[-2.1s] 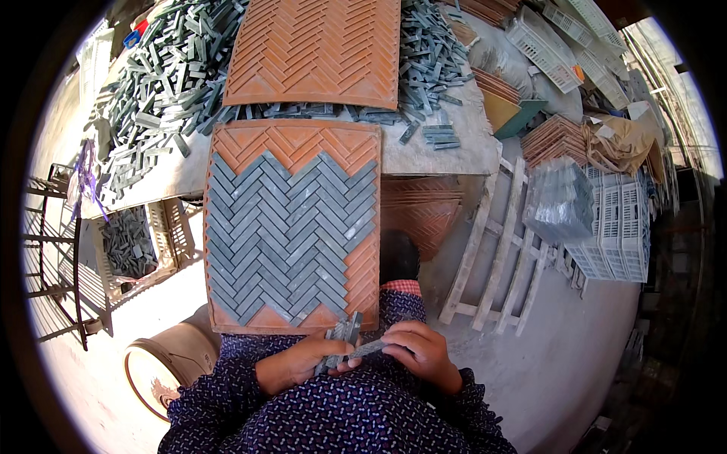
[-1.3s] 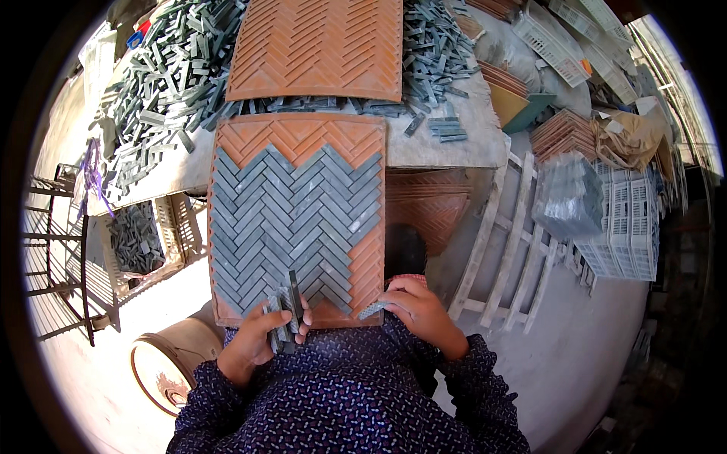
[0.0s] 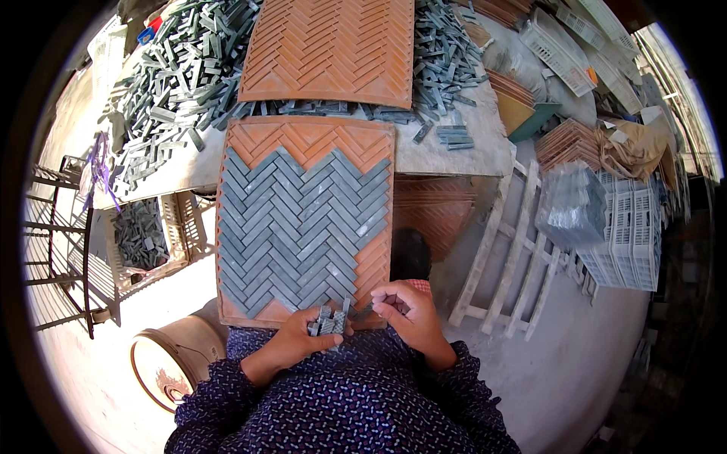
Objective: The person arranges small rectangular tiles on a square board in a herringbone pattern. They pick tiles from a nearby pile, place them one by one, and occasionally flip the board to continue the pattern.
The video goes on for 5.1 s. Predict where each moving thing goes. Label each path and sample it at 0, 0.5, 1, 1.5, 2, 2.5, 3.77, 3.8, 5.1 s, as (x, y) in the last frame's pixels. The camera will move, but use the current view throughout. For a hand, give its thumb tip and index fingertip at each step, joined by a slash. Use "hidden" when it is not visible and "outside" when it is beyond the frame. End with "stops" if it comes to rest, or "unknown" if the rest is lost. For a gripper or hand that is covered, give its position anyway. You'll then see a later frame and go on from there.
bunch of grey tiles: (329, 322) (320, 320) (310, 314) (317, 320) (305, 310) (301, 310) (315, 313) stops
grey rectangular tile: hidden hidden hidden (333, 316) (348, 334) (389, 278) (369, 290) stops
grey rectangular tile: hidden hidden hidden hidden hidden hidden (333, 308) (333, 308) (375, 269)
left hand: (344, 340)/(347, 321) (336, 328)/(340, 311) (326, 320)/(331, 305) (329, 326)/(334, 309) (321, 314)/(326, 299) (315, 312)/(319, 297) (332, 324)/(331, 305) stops
right hand: (374, 308)/(375, 294) (391, 295)/(386, 283) (385, 289)/(384, 278) (391, 285)/(394, 277) (358, 330)/(348, 323) (394, 280)/(398, 269) (379, 281)/(390, 275) (378, 280)/(390, 274) (383, 260)/(390, 254)

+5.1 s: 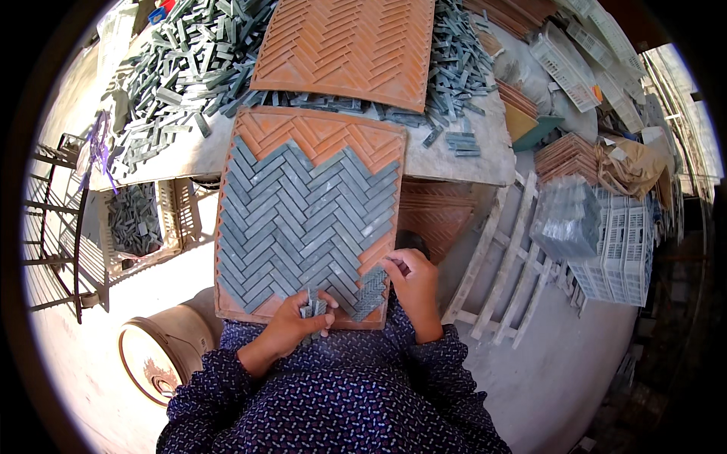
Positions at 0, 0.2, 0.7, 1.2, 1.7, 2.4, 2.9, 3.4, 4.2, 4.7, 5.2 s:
bunch of grey tiles: (312, 311) (312, 311) (322, 319) (323, 324) (321, 325) (318, 317) (314, 318) (314, 319) (316, 318) (316, 319) (318, 312)
grey rectangular tile: hidden hidden (339, 323) (390, 252) (380, 256) (374, 259) stops
grey rectangular tile: hidden hidden hidden hidden hidden (338, 329) (389, 246) (381, 244) stops
right hand: (384, 261)/(392, 255) (380, 265)/(390, 259) (347, 320)/(344, 298) (407, 241)/(406, 238) (395, 244)/(397, 243) (342, 321)/(343, 301) (406, 244)/(400, 233) (395, 238)/(397, 228) (386, 246)/(390, 240) (369, 265)/(376, 259) (395, 248)/(399, 239)

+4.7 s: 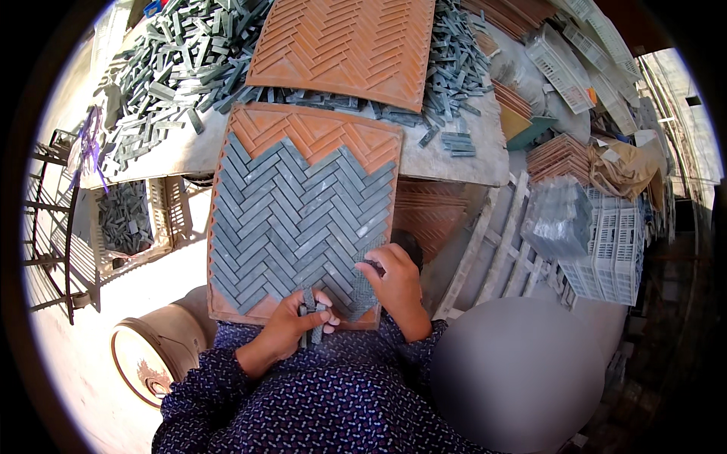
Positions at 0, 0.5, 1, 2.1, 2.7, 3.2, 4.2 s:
bunch of grey tiles: (311, 319) (313, 313) (319, 305) (355, 244) hidden hidden (275, 281)
left hand: (327, 315)/(327, 304) (334, 320)/(332, 313) (341, 315)/(337, 313) (361, 257)/(360, 235) (358, 258)/(360, 239) (356, 261)/(360, 243) (278, 271)/(281, 255)
right hand: (364, 265)/(371, 259) (391, 247)/(394, 239) (384, 244)/(389, 237) (381, 257)/(380, 249) (379, 260)/(380, 257) (375, 255)/(383, 243) (388, 240)/(392, 236)

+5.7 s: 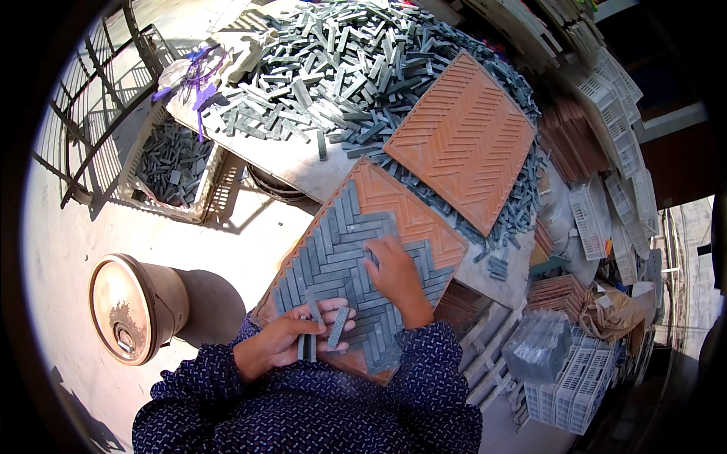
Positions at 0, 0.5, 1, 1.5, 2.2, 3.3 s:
bunch of grey tiles: (310, 333) (307, 330) (320, 328) (320, 329) (324, 297) (321, 296)
grey rectangular tile: (337, 327) (335, 325) (349, 313) (382, 265) (341, 292) (334, 288)
left hand: (328, 329)/(345, 303) (325, 327)/(341, 302) (339, 323)/(353, 295) (336, 320)/(351, 301) (340, 299)/(334, 295) (339, 299)/(332, 292)
right hand: (366, 262)/(369, 249) (433, 250)/(435, 248) (394, 299)/(397, 294) (382, 257)/(385, 250) (346, 290)/(347, 283) (341, 293)/(344, 285)

